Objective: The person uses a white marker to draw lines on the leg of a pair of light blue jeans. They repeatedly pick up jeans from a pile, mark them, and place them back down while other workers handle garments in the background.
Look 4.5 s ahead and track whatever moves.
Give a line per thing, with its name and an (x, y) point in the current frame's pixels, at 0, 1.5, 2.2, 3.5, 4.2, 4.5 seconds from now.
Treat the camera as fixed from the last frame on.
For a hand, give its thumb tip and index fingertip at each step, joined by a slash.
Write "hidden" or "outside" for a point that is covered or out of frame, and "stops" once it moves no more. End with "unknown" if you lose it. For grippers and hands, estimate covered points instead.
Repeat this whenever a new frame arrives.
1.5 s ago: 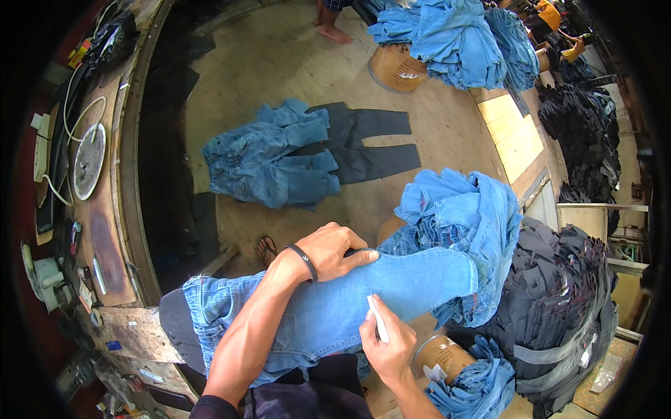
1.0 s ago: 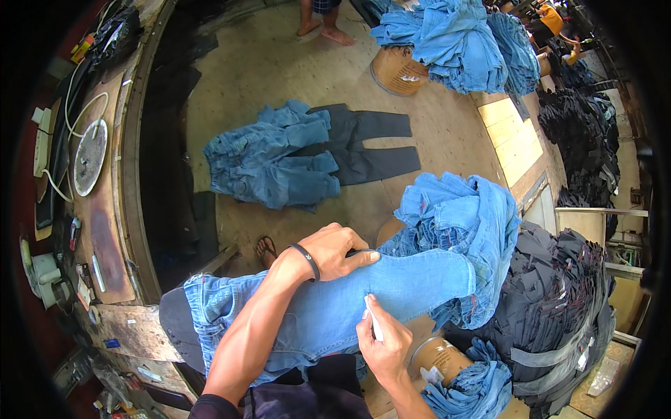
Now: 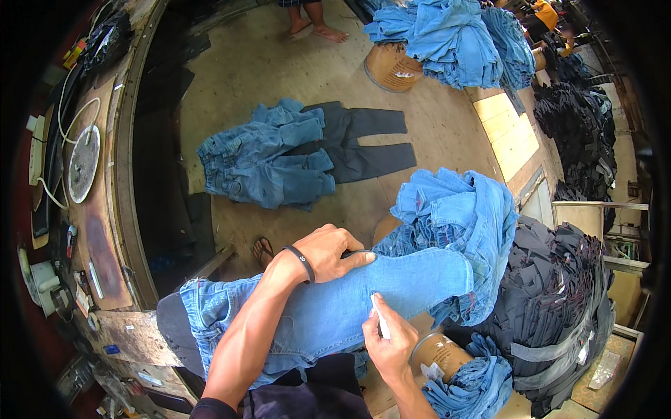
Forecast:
light blue jeans: (328, 309) (361, 286) (362, 287) (365, 280) stops
white marker: (381, 316) (404, 278) (387, 303) (396, 295) (402, 293) (404, 296)
left hand: (371, 259)/(357, 260) (341, 311)/(334, 301) (361, 314)/(360, 306) (359, 303)/(362, 299) (351, 306)/(355, 300) (353, 309)/(355, 302)
right hand: (376, 313)/(378, 294) (401, 283)/(401, 276) (376, 301)/(378, 306) (385, 296)/(388, 302) stops

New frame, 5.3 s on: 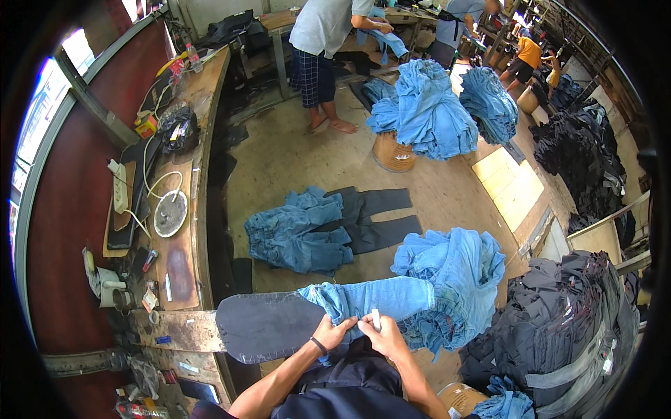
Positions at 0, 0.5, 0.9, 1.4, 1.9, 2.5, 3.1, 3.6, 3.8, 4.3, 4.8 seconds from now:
light blue jeans: (356, 302) (356, 301) (355, 304) (354, 304) (357, 306) (345, 312) (347, 309) (346, 309) (345, 314) (340, 317) (339, 318)
white marker: (375, 318) (372, 311) (383, 310) (373, 324) (384, 311) (379, 303) (384, 251) (388, 303) (377, 308) (361, 315) (360, 312)
left hand: (352, 319)/(354, 321) (347, 322)/(351, 322) (346, 324)/(350, 325) (337, 325)/(346, 325) (336, 327)/(346, 323) (305, 313)/(306, 311) (365, 330)/(341, 290) (346, 315)/(346, 296) (360, 277)/(353, 271) (359, 292)/(346, 292) (358, 292)/(348, 293)
right hand: (362, 321)/(363, 326) (359, 317)/(359, 323) (373, 308)/(373, 315) (364, 324)/(372, 323) (378, 312)/(387, 313) (365, 302)/(379, 300) (364, 261)/(382, 254) (384, 304)/(384, 296) (375, 309)/(378, 298) (357, 314)/(359, 303) (356, 311)/(358, 301)

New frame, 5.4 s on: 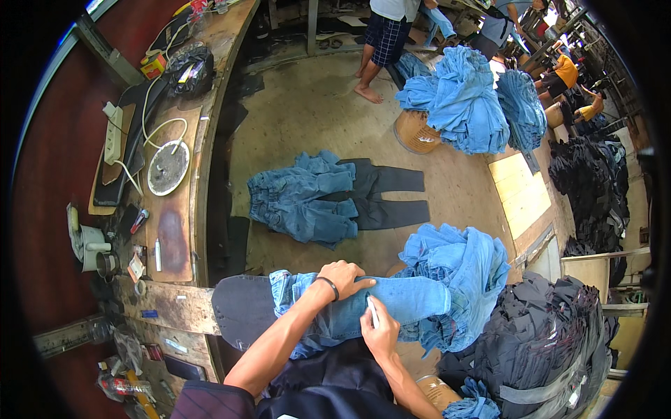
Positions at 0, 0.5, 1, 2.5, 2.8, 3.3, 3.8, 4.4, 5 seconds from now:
light blue jeans: (349, 309) (359, 305) (367, 303) (340, 306) (336, 302) (337, 303) (340, 302) (341, 305) (344, 306)
white marker: (373, 311) (405, 295) (400, 303) (387, 306) (357, 310) (358, 315) (355, 318) (370, 317) (320, 332)
left hand: (375, 282)/(360, 279) (319, 308)/(315, 300) (345, 311)/(352, 311) (297, 294)/(308, 299) (306, 307)/(315, 305) (309, 302)/(318, 299) (324, 319)/(329, 307) (305, 322)/(318, 316) (292, 303)/(318, 310)
right hand: (370, 309)/(375, 296) (402, 295)/(403, 289) (383, 299)/(389, 304) (372, 298)/(374, 302) (340, 302)/(347, 317) (345, 310)/(353, 322) (341, 310)/(349, 325) (357, 317)/(364, 313) (320, 339)/(328, 322)

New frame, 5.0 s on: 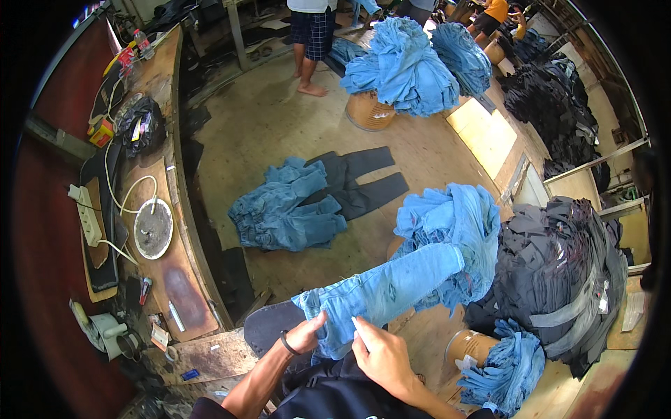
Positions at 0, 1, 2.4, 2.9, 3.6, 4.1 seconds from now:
white marker: (358, 328) (383, 314) (357, 313) (351, 320) (378, 308) (373, 303)
left hand: (320, 312)/(343, 309) (316, 312)/(343, 306) (301, 312)/(336, 304) stops
right hand: (360, 334)/(361, 317) (380, 314)/(379, 309) (354, 324)/(355, 311) (350, 330)/(350, 315) (372, 307)/(372, 304) (372, 299)/(373, 294)

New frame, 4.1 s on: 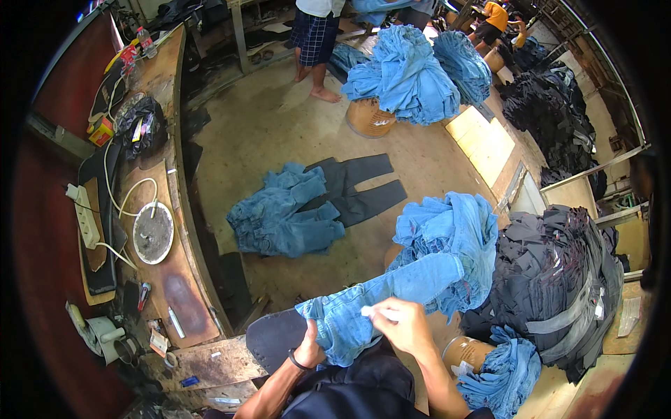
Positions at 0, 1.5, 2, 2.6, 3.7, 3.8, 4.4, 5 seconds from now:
light blue jeans: (368, 300) (415, 234) (371, 300) (356, 304) stops
white marker: (376, 312) (495, 191) (403, 313) (370, 320) (372, 330) (373, 330) (365, 311) (368, 314)
left hand: (306, 319)/(344, 308) (385, 273)/(381, 266) (337, 337)/(327, 335) (357, 260)/(343, 277) (357, 255)/(347, 268) stops
right hand: (376, 308)/(377, 303) (490, 189)/(493, 176) (394, 305)/(404, 309) (369, 321)/(365, 308) (368, 329)/(365, 319) (370, 330)/(366, 320) (361, 310)/(356, 298) (364, 314)/(360, 302)

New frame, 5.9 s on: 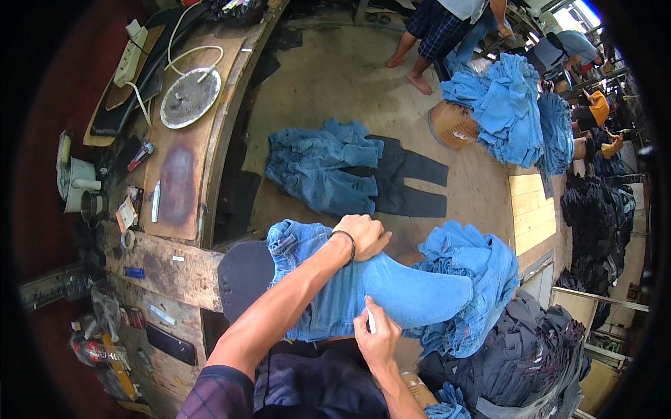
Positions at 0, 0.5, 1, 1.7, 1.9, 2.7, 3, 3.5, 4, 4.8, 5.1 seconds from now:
white marker: (370, 316) (372, 316) (412, 304) (364, 313) (375, 298) (378, 309) (380, 320) (394, 314) (397, 313) (381, 315) (406, 289)
left hand: (388, 235)/(371, 242) (388, 238)/(370, 245) (387, 252)/(375, 246) (346, 306)/(345, 298) (344, 303)/(342, 298) (341, 308)/(342, 302) (356, 313)/(353, 304) (363, 312)/(359, 312) (344, 317)/(345, 320) (341, 318)/(345, 308) (336, 318)/(322, 304)
right hand: (365, 310)/(369, 297) (367, 310)/(371, 298) (397, 304)/(402, 297) (359, 307)/(359, 299) (365, 300)/(364, 294) (369, 304)/(372, 302) (373, 311)/(377, 308) (383, 305)/(385, 321) (385, 307)/(387, 325) (378, 314)/(385, 311) (406, 293)/(414, 286)

